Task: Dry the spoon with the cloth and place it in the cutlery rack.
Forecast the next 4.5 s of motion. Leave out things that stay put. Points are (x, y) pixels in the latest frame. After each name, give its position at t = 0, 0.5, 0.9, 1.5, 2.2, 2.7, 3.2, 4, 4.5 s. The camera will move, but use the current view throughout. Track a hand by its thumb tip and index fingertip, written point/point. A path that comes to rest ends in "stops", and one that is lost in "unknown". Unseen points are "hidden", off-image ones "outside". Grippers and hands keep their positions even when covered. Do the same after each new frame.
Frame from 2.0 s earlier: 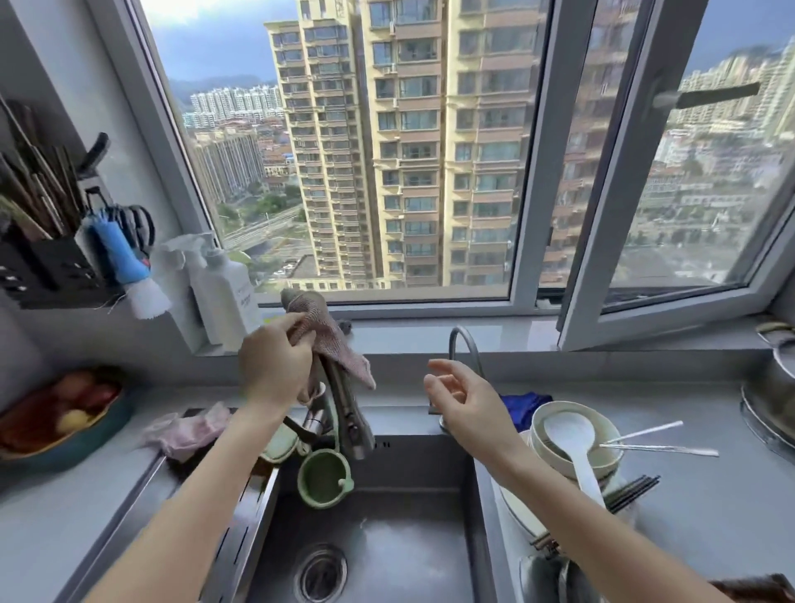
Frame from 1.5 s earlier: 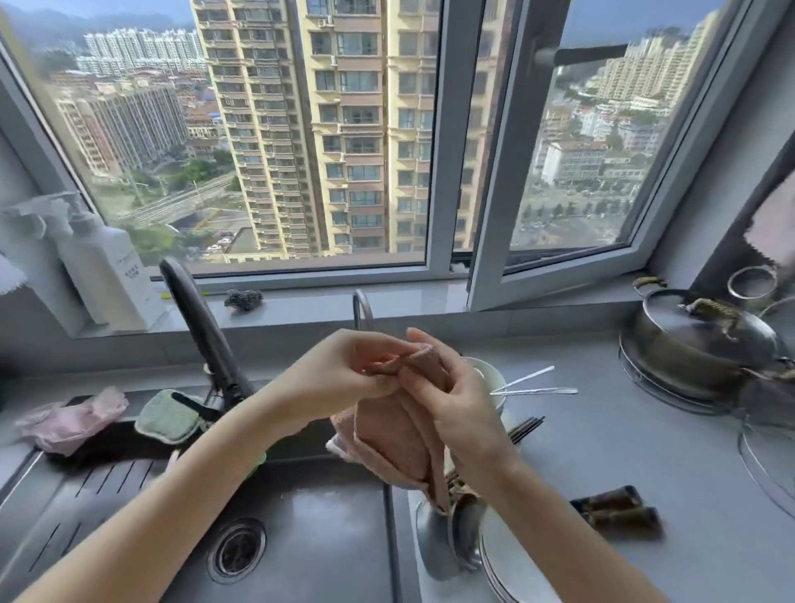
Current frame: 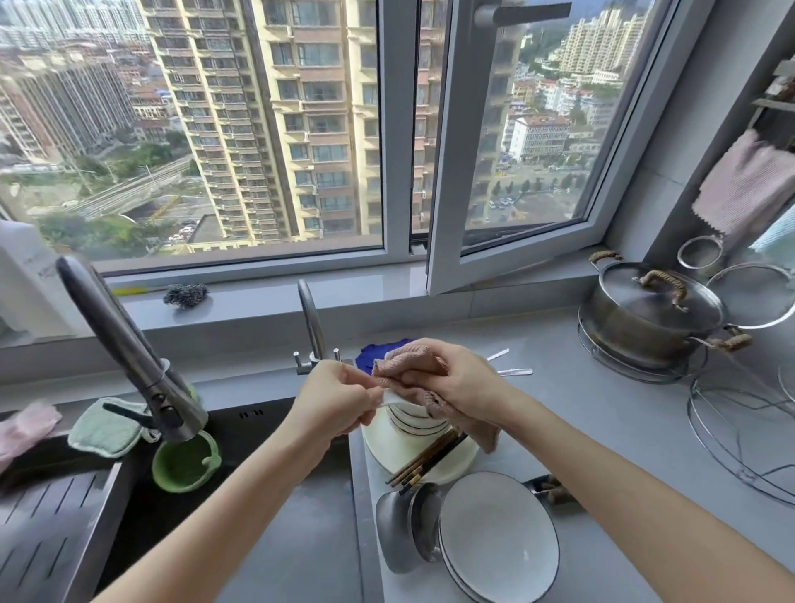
pink-brown dish cloth: (429, 392) (456, 401) (435, 407) (445, 428) (423, 404) (442, 445) (414, 534) (425, 488) (421, 453)
white plastic rice spoon: (395, 397) (412, 406) (387, 400) (420, 426) (413, 367) (416, 379) (368, 387) (394, 397) (369, 375)
left hand: (377, 393)/(385, 404) (380, 409)/(388, 425) (387, 403)/(384, 431) (398, 414)/(407, 434) (388, 400)/(392, 415) (373, 357)/(361, 384) (346, 331)/(346, 355) (378, 343)/(368, 377) (349, 368)/(371, 380)
right hand: (396, 377)/(389, 355) (449, 372)/(423, 348) (422, 368)/(421, 350) (413, 374)/(428, 384) (439, 331)/(436, 344) (413, 370)/(416, 354) (371, 433)/(378, 417) (395, 397)/(391, 389) (431, 351)/(436, 346)

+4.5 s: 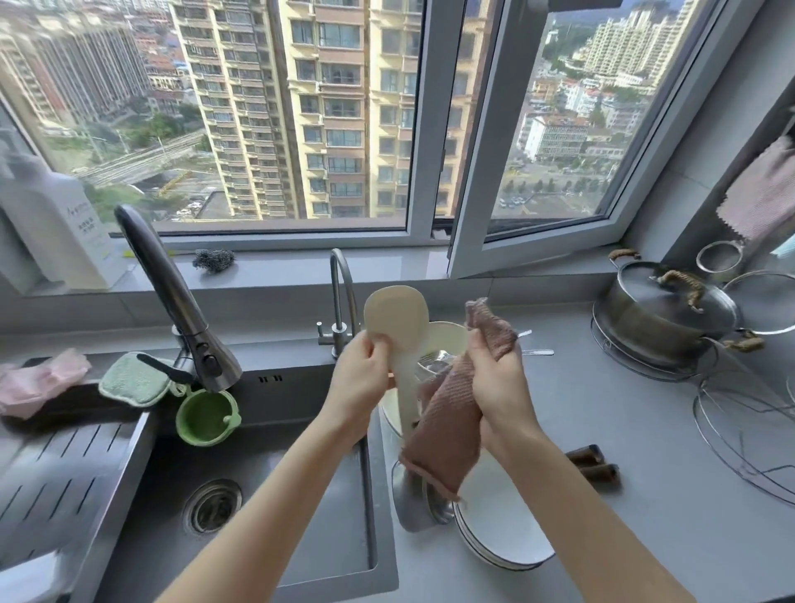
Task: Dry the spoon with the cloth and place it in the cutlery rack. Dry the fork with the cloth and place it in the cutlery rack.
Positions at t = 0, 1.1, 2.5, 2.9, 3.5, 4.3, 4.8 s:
pink-brown dish cloth: (453, 410) (227, 429) outside outside outside (32, 465) (517, 576)
white plastic rice spoon: (400, 342) (187, 391) outside outside outside hidden hidden
left hand: (385, 332)/(404, 345) (184, 444)/(208, 479) outside outside outside outside (380, 358)/(388, 373)
right hand: (465, 320)/(470, 316) (206, 363)/(196, 370) outside outside outside (44, 407)/(49, 354) (507, 507)/(505, 458)

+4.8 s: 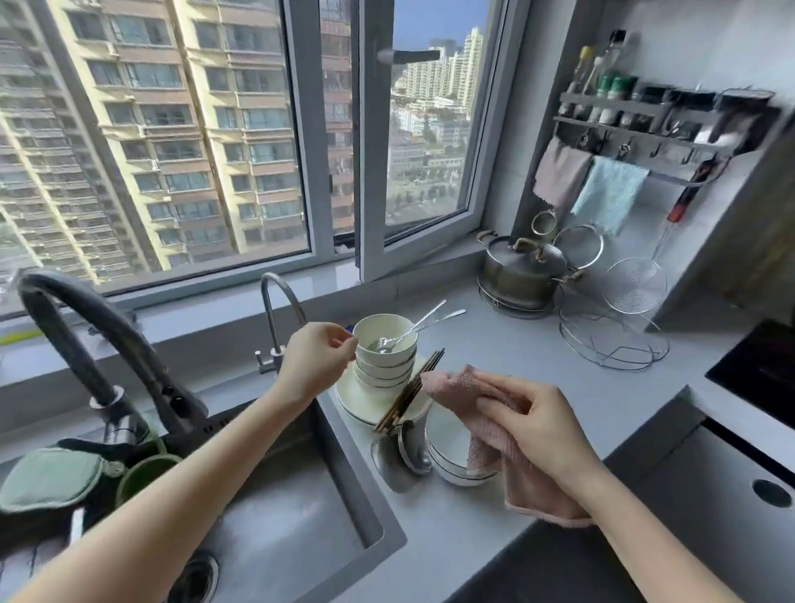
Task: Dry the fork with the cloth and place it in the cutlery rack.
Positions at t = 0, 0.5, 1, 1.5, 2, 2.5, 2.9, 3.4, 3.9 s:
pink-brown dish cloth: (497, 441) (512, 360) (505, 329) (555, 287) (417, 309) (366, 396) (309, 419) (187, 391) (182, 404)
metal fork: (426, 326) (426, 326) (428, 316) (422, 316) (397, 296) (322, 368) (178, 387) (175, 360) (172, 331)
left hand: (352, 340)/(360, 350) (390, 320)/(402, 334) (406, 331)/(413, 338) (403, 318)/(410, 320) (382, 313)/(391, 324) (308, 378)/(310, 395) (176, 404)/(178, 427) (159, 416)/(168, 428) (171, 403)/(181, 408)
right hand: (477, 403)/(465, 372) (497, 340)/(492, 317) (485, 313)/(477, 294) (535, 265)/(530, 245) (398, 270)/(380, 265) (310, 334)/(329, 368) (321, 344)/(289, 362) (198, 350)/(193, 352) (176, 358)/(169, 356)

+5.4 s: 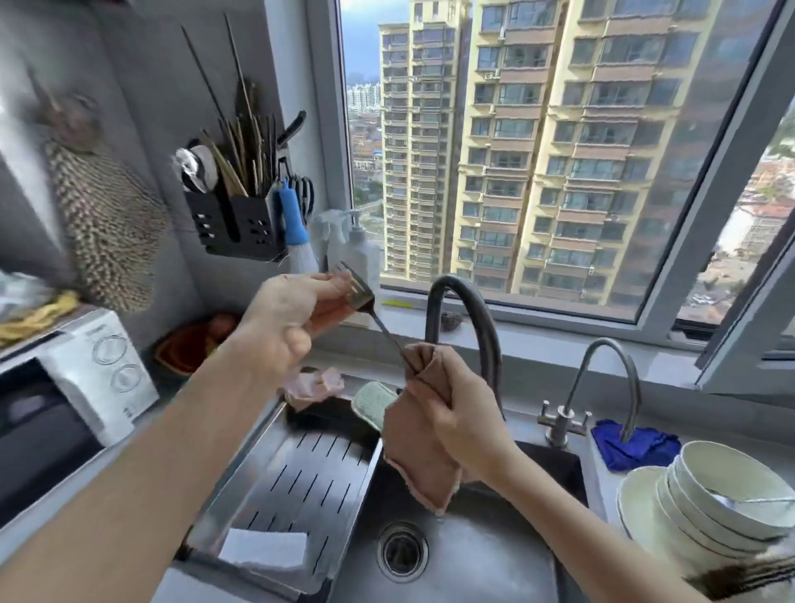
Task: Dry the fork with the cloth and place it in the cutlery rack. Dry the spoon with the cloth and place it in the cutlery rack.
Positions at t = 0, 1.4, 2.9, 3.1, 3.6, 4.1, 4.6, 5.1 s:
pink-brown dish cloth: (419, 435) (182, 217) (255, 257) (264, 263) (259, 263) (243, 256) (257, 262) (417, 390)
metal fork: (388, 333) (217, 230) (192, 162) (186, 147) (158, 117) (181, 147) hidden hidden
left hand: (352, 277)/(348, 276) (202, 156)/(186, 159) (187, 124)/(186, 129) (174, 97)/(172, 101) (137, 57)/(136, 61) (178, 128)/(178, 128) (193, 110)/(192, 111) (410, 240)/(421, 233)
right hand: (409, 381)/(408, 352) (186, 165)/(193, 169) (252, 221)/(256, 223) (256, 222)/(266, 222) (255, 222)/(262, 223) (234, 215)/(244, 216) (250, 216)/(263, 219) (406, 327)/(442, 295)

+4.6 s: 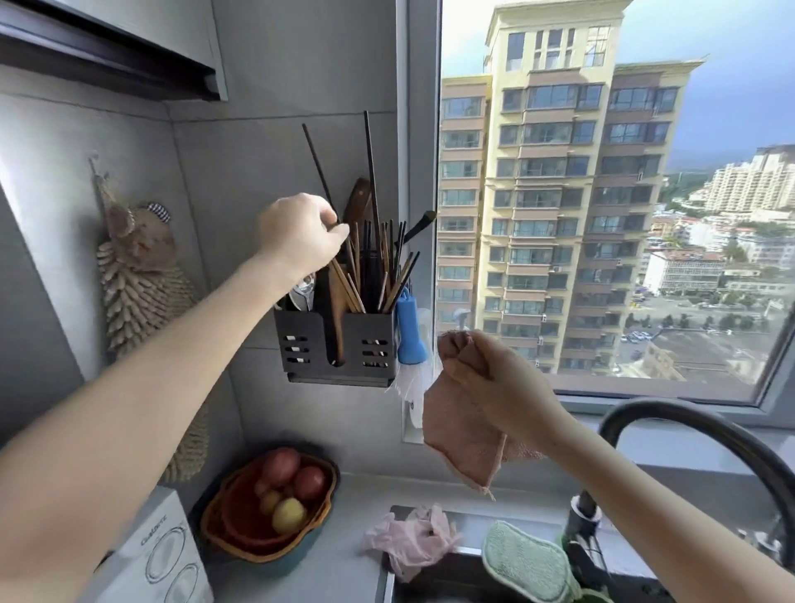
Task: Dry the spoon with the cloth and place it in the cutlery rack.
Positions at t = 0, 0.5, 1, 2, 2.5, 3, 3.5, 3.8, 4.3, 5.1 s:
pink-brown dish cloth: (462, 420) outside hidden outside outside outside outside outside outside outside
long metal spoon: hidden outside outside outside outside outside outside outside outside (529, 512)
left hand: (346, 221)/(335, 221) outside outside outside outside outside outside outside outside (528, 475)/(530, 493)
right hand: (444, 356)/(453, 355) outside outside outside outside outside outside outside outside (542, 556)/(532, 544)

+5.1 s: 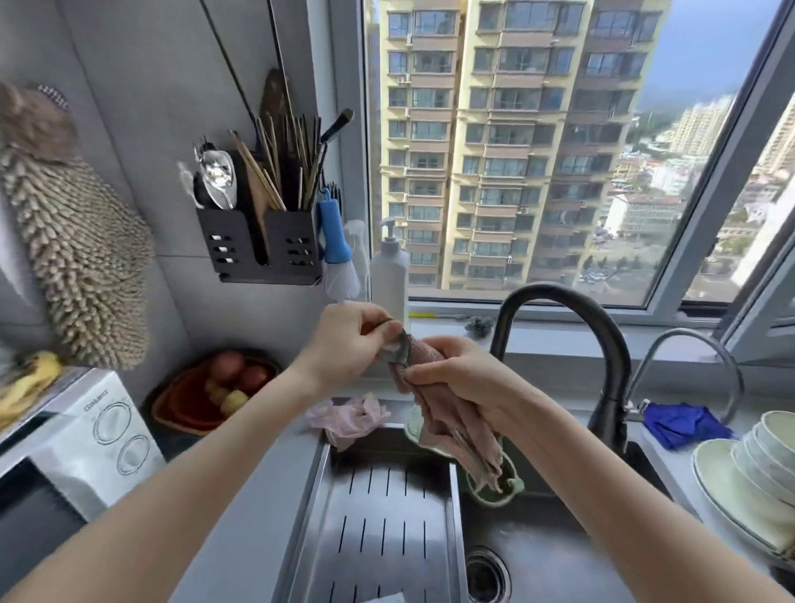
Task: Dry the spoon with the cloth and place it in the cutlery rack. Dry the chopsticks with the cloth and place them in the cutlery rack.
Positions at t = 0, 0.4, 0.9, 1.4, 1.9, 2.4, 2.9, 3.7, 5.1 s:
pink-brown dish cloth: (453, 416) (442, 361) (353, 273) (341, 282) (370, 297) (638, 452) outside outside outside
long metal spoon: (400, 351) (307, 272) (155, 137) (185, 166) (199, 178) hidden hidden hidden hidden
left hand: (402, 324)/(403, 338) (251, 231)/(258, 247) (121, 82)/(134, 83) (164, 141)/(173, 140) (189, 121)/(181, 109) (574, 279)/(583, 273) outside outside outside
right hand: (406, 378)/(400, 372) (401, 334)/(391, 323) (324, 248)/(312, 234) (314, 261)/(302, 248) (346, 260)/(338, 250) (631, 363)/(621, 350) outside outside outside

